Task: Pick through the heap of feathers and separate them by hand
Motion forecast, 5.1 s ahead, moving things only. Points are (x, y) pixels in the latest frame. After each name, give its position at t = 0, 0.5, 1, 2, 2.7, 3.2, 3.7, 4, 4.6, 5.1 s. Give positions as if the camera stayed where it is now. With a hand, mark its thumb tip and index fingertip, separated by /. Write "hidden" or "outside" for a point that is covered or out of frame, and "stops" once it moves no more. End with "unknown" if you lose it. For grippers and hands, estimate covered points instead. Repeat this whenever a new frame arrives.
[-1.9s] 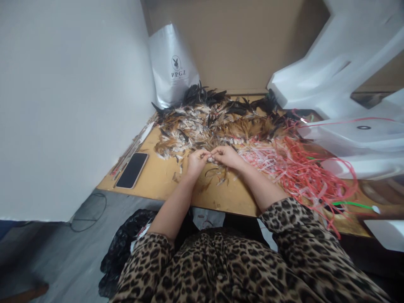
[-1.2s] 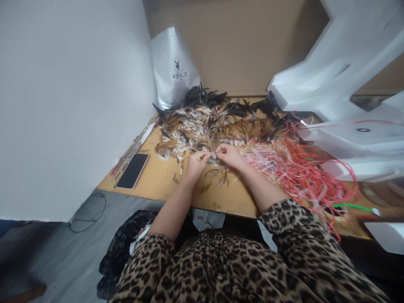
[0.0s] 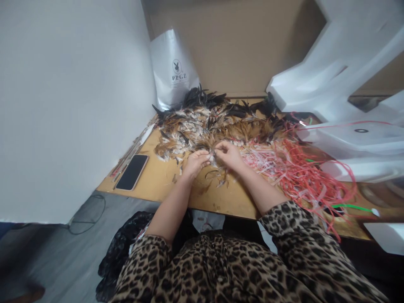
brown feather with pale base: hidden hidden hidden hidden hidden (214, 150) (263, 126) (261, 135) (263, 132) (262, 131)
left hand: (211, 156)/(208, 154) (210, 155)/(210, 155) (212, 158)/(212, 157) (210, 154)/(207, 155) (211, 155)/(209, 157) (213, 155)/(210, 155) (209, 153)/(209, 153) (210, 154)/(209, 154) (209, 153)/(208, 153) (204, 151)/(204, 151)
right hand: (216, 150)/(217, 150) (212, 152)/(216, 154) (212, 153)/(216, 155) (212, 154)/(214, 156) (211, 152)/(212, 155) (214, 152)/(215, 153) (265, 128)/(267, 131) (259, 139)/(260, 143) (263, 136)/(265, 138) (272, 121)/(270, 118)

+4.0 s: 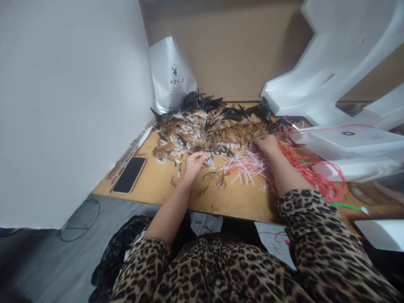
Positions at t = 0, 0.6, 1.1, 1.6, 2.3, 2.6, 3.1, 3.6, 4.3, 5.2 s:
small bunch of brown feathers: (209, 152) (207, 153) (204, 150) (198, 149) (193, 148) (198, 149) (207, 153) (206, 152) (205, 152) (202, 151)
left hand: (207, 156)/(207, 156) (206, 155)/(206, 155) (202, 153)/(202, 153) (196, 149)/(196, 150) (190, 148)/(191, 148) (195, 149)/(195, 149) (208, 160)/(208, 159) (208, 157)/(205, 154) (201, 158)/(205, 156) (204, 153)/(202, 154)
right hand: (255, 141)/(256, 145) (258, 138)/(260, 141) (266, 124)/(265, 121) (211, 155)/(210, 156) (211, 156)/(211, 157) (211, 152)/(212, 153) (210, 153)/(212, 153) (208, 154)/(209, 154) (210, 154)/(211, 153) (203, 154)/(206, 153)

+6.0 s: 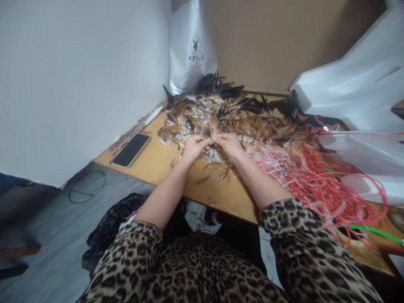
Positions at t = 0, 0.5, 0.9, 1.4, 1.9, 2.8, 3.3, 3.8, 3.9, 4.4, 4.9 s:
left hand: (212, 140)/(211, 142) (212, 140)/(211, 142) (211, 139)/(209, 142) (211, 140)/(206, 144) (207, 137)/(204, 142) (207, 137)/(206, 139) (209, 139)/(209, 140) (209, 139)/(210, 141) (209, 139)/(208, 140) (205, 136)/(204, 136) (209, 142)/(210, 141)
right hand: (211, 138)/(213, 141) (209, 141)/(212, 144) (208, 142)/(211, 145) (208, 144)/(209, 145) (206, 141)/(206, 144) (206, 144)/(207, 144) (208, 143)/(211, 145) (209, 143)/(210, 141) (210, 143)/(211, 142) (209, 157)/(209, 159) (220, 133)/(221, 135)

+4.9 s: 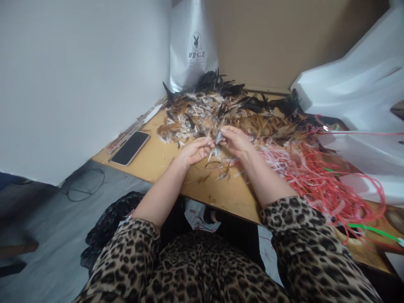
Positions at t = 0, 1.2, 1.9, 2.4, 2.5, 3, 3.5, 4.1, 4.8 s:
right hand: (220, 131)/(221, 133) (214, 134)/(217, 137) (212, 137)/(215, 138) (212, 137)/(215, 140) (212, 136)/(215, 140) (212, 147)/(211, 147) (214, 148)/(211, 149) (220, 136)/(218, 134) (211, 135)/(215, 138)

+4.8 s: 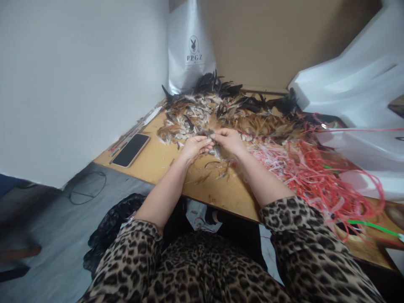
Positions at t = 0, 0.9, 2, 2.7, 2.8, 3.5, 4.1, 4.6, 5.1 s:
small bunch of brown feathers: (210, 134) (201, 130) (209, 134) (209, 134) (209, 134) (196, 129) (203, 132) (199, 129) (211, 135)
left hand: (212, 141)/(212, 142) (203, 134)/(202, 135) (210, 141)/(211, 140) (211, 140)/(210, 141) (211, 141)/(210, 140) (197, 132)/(197, 132) (203, 137)/(203, 137) (202, 133)/(201, 133) (213, 142)/(212, 144)
right hand: (210, 136)/(214, 139) (209, 149)/(209, 151) (210, 136)/(212, 135) (210, 137)/(212, 137) (210, 137)/(211, 137) (209, 147)/(208, 148) (216, 134)/(218, 134) (218, 143)/(219, 143) (226, 143)/(224, 145)

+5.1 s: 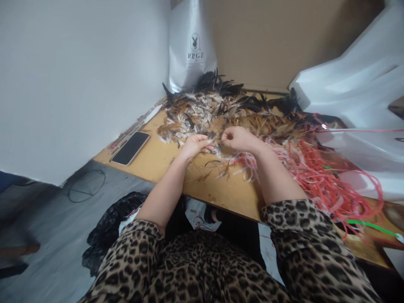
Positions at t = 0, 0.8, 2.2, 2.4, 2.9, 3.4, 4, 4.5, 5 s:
small bunch of brown feathers: (212, 134) (210, 132) (211, 133) (211, 133) (202, 130) (201, 129) (205, 133) (211, 136) (211, 135)
left hand: (214, 141)/(213, 143) (210, 137)/(208, 139) (213, 141)/(213, 141) (214, 142)/(214, 143) (200, 131)/(200, 132) (199, 131)/(199, 132) (205, 136)/(205, 136) (209, 141)/(210, 139) (210, 139)/(207, 140)
right hand: (226, 142)/(224, 144) (224, 133)/(223, 131) (213, 136)/(217, 138) (212, 136)/(217, 139) (218, 137)/(220, 139) (215, 143)/(218, 141) (218, 134)/(220, 137) (215, 139)/(215, 140) (216, 134)/(219, 134)

